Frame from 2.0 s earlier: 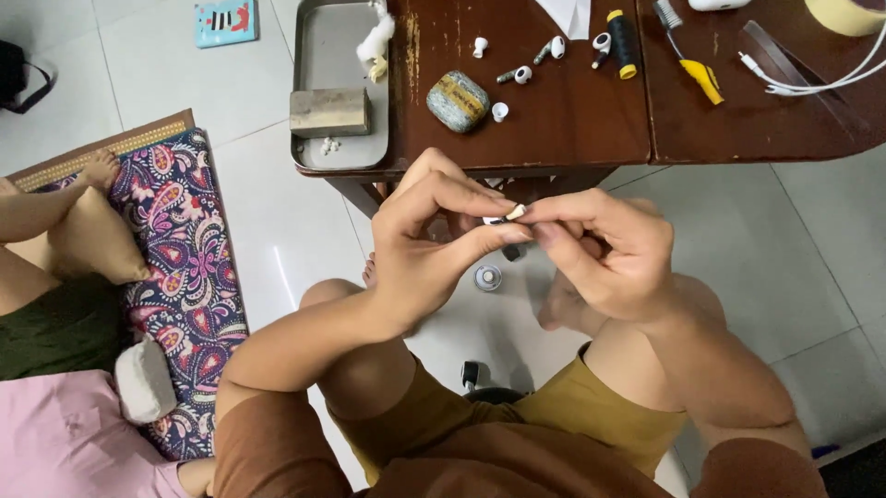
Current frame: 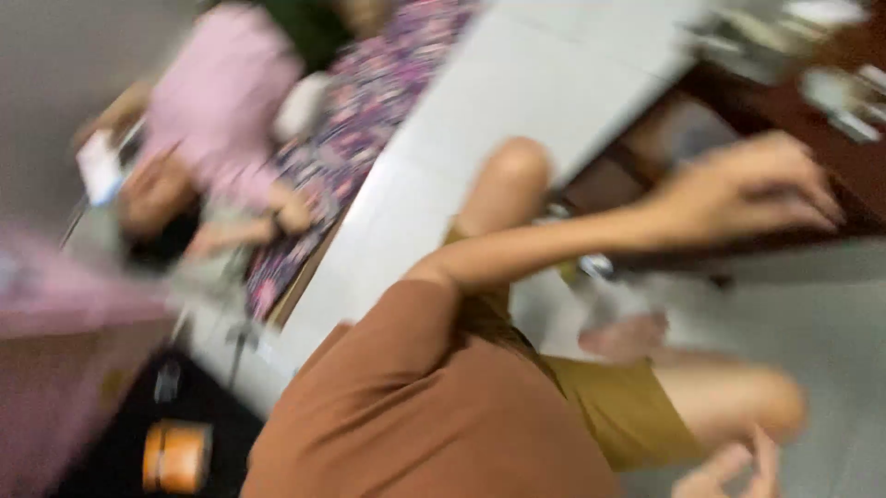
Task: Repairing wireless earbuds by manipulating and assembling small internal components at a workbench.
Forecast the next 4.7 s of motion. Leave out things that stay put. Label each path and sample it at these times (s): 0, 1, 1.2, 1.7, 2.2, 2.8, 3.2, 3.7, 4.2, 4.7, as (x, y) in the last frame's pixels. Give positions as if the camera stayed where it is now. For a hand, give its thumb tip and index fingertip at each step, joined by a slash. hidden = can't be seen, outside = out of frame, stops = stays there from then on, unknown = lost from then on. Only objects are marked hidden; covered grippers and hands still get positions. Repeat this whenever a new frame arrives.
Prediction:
white earbud with thread-wrapped, taped stem: hidden (634, 75) (651, 73) (634, 83) (616, 54) (632, 59) (641, 78) (645, 76) (644, 81) (627, 64)
left hand: (818, 227)/(827, 215) (651, 89)/(651, 63) (665, 89)/(667, 62) (648, 92)/(640, 72) (626, 60)/(615, 50) (648, 75)/(634, 50) (649, 96)/(649, 65) (655, 93)/(644, 67) (655, 99)/(651, 68) (636, 80)/(627, 51)
right hand: (739, 445)/(745, 428) (739, 34)/(658, 53) (700, 72)/(638, 59) (627, 98)/(633, 56) (630, 63)/(634, 49) (654, 68)/(654, 63) (655, 70)/(663, 62) (649, 75)/(659, 71) (650, 82)/(652, 85) (636, 77)/(645, 75)

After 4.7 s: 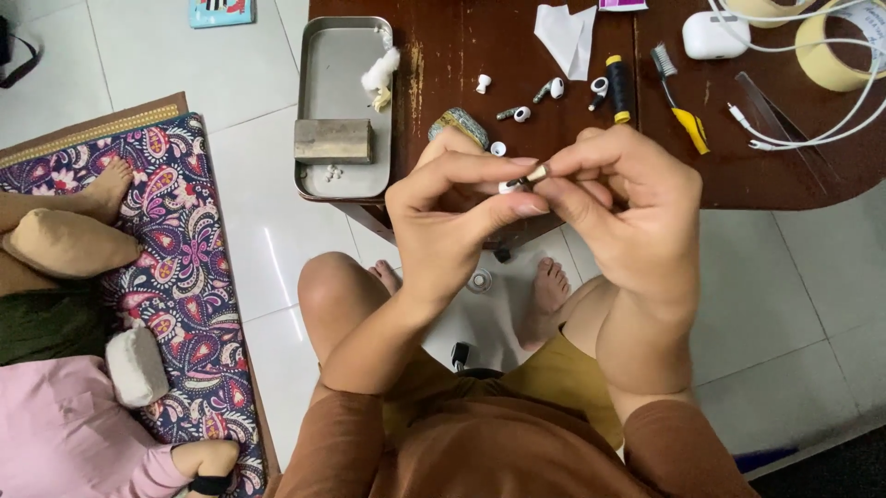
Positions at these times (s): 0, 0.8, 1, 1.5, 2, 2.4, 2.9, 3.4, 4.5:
white earbud with thread-wrapped, taped stem: (522, 181) (520, 186) (526, 196) (528, 198) (527, 197) (526, 186) (531, 185) (540, 180) (552, 187)
left hand: (540, 202)/(518, 165) (546, 209)/(516, 164) (553, 219)/(526, 172) (557, 223)/(521, 191) (558, 222)/(518, 191) (553, 209)/(528, 169) (559, 210)/(534, 168) (557, 195)/(544, 166) (556, 202)/(546, 178)
right hand: (540, 180)/(552, 173) (547, 187)/(549, 174) (552, 194)/(553, 180) (553, 192)/(557, 181) (550, 189)/(556, 180) (544, 183)/(554, 176) (558, 175)/(564, 158) (558, 163)/(572, 159) (561, 157)/(572, 156)

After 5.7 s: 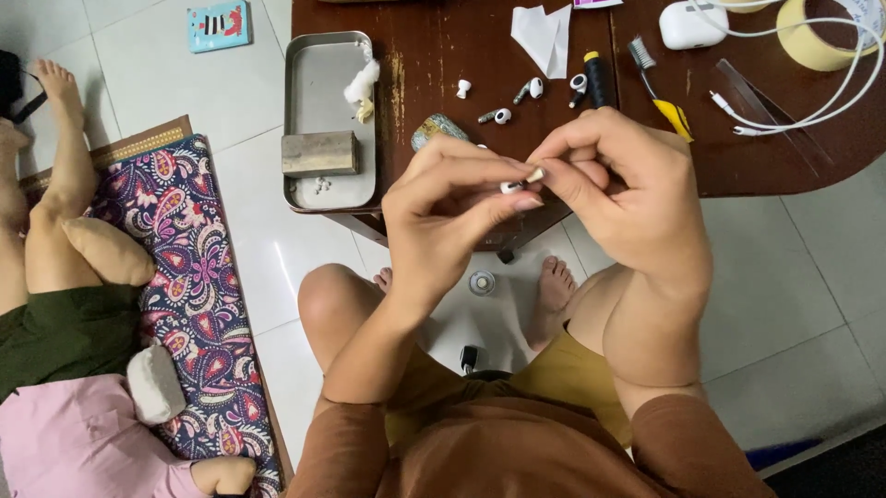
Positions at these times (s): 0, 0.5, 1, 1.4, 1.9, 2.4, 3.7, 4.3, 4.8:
white earbud with thread-wrapped, taped stem: (519, 183) (504, 159) (509, 160) (517, 170) (522, 182) (527, 185) (533, 186) (540, 183) (512, 157)
left hand: (533, 203)/(520, 170) (516, 180)/(501, 149) (525, 181)/(506, 146) (534, 190)/(523, 150) (530, 195)/(518, 177) (530, 197)/(522, 177) (535, 200)/(525, 180) (533, 192)/(543, 175) (523, 176)/(513, 138)

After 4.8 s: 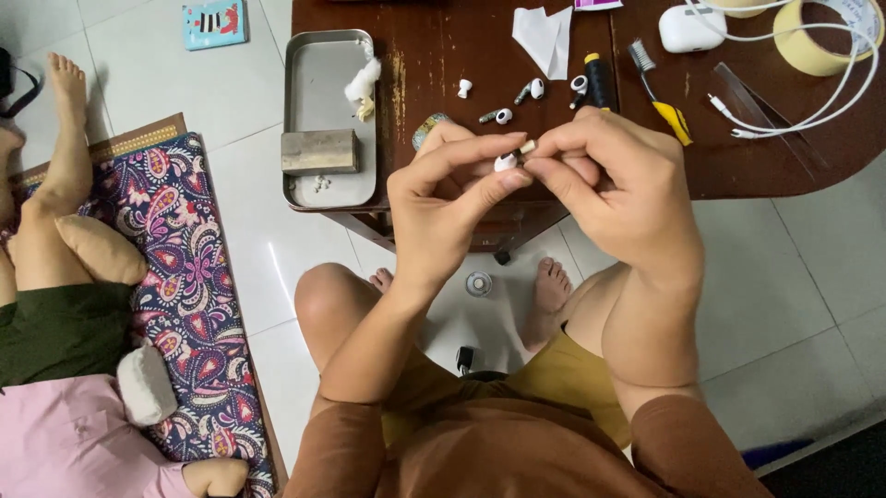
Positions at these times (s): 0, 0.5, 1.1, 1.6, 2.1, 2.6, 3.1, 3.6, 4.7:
white earbud with thread-wrapped, taped stem: (512, 158) (512, 154) (513, 156) (520, 167) (524, 167) (542, 177) (542, 180) (543, 180) (514, 157)
left hand: (523, 176)/(514, 139) (526, 177)/(512, 136) (529, 177)/(510, 142) (528, 173)/(522, 157) (532, 176)/(528, 160) (541, 187)/(538, 169) (546, 194)/(539, 176) (544, 201)/(538, 156) (524, 174)/(514, 139)
right hand: (531, 152)/(542, 159) (534, 148)/(533, 156) (545, 136)/(547, 139) (545, 142)/(548, 152) (544, 146)/(555, 154) (552, 151)/(565, 155) (553, 147)/(563, 153) (557, 150)/(566, 155) (543, 152)/(542, 155)

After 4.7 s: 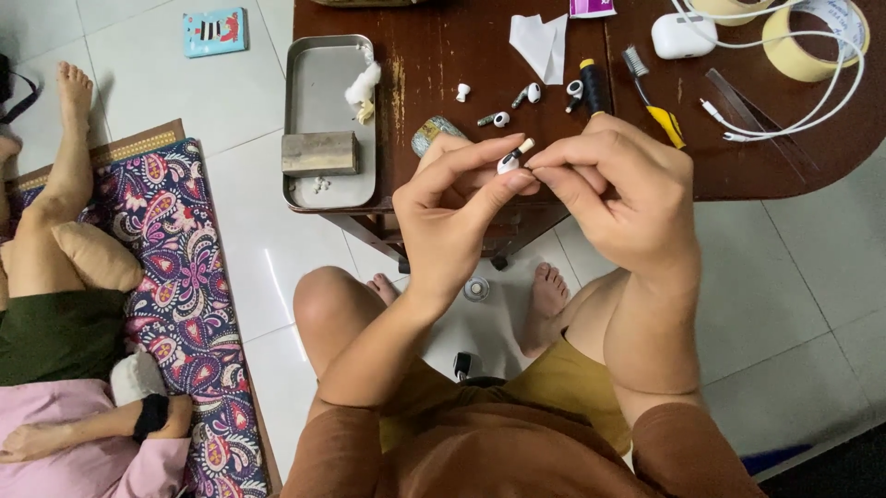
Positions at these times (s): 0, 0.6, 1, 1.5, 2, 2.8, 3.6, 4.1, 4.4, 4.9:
white earbud with thread-wrapped, taped stem: (512, 158) (530, 178) (529, 178) (546, 179) (541, 178) (538, 185) (512, 164) (505, 161) (510, 164) (515, 169)
left hand: (522, 175)/(512, 140) (536, 190)/(529, 164) (534, 188)/(530, 169) (546, 181)/(544, 163) (538, 187)/(531, 171) (542, 196)/(533, 179) (514, 180)/(508, 152) (512, 174)/(503, 143) (520, 178)/(509, 146) (525, 185)/(514, 159)
right hand: (540, 153)/(539, 156) (548, 143)/(552, 147) (549, 142)/(551, 148) (555, 138)/(558, 157) (559, 144)/(567, 152) (551, 149)/(561, 160) (542, 153)/(543, 143) (534, 161)/(529, 154) (540, 159)/(536, 156) (544, 161)/(542, 162)

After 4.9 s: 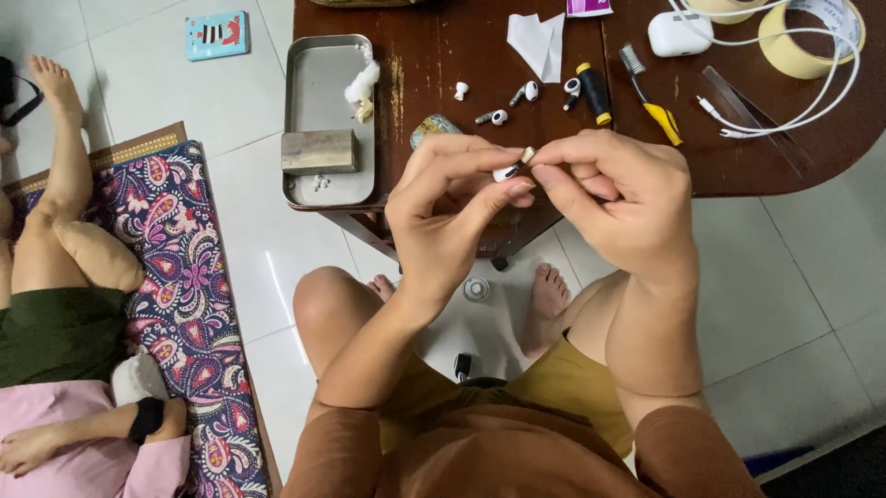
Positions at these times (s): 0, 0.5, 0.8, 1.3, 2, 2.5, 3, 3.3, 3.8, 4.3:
white earbud with thread-wrapped, taped stem: (512, 167) (511, 161) (515, 164) (531, 174) (533, 181) (534, 181) (533, 183) (536, 185) (533, 180) (520, 167)
left hand: (523, 183)/(511, 157) (519, 177)/(509, 157) (524, 180)/(516, 155) (528, 186)/(531, 164) (534, 197)/(523, 174) (533, 199)/(524, 176) (536, 201)/(526, 176) (540, 192)/(527, 172) (534, 188)/(530, 162) (525, 177)/(520, 145)
right hand: (542, 160)/(539, 161) (540, 160)/(538, 159) (549, 153)/(549, 153) (555, 146)/(558, 151) (550, 154)/(564, 152) (547, 153)/(560, 154) (549, 155)/(559, 154) (552, 155)/(557, 161) (549, 154)/(553, 161) (544, 157)/(543, 164)

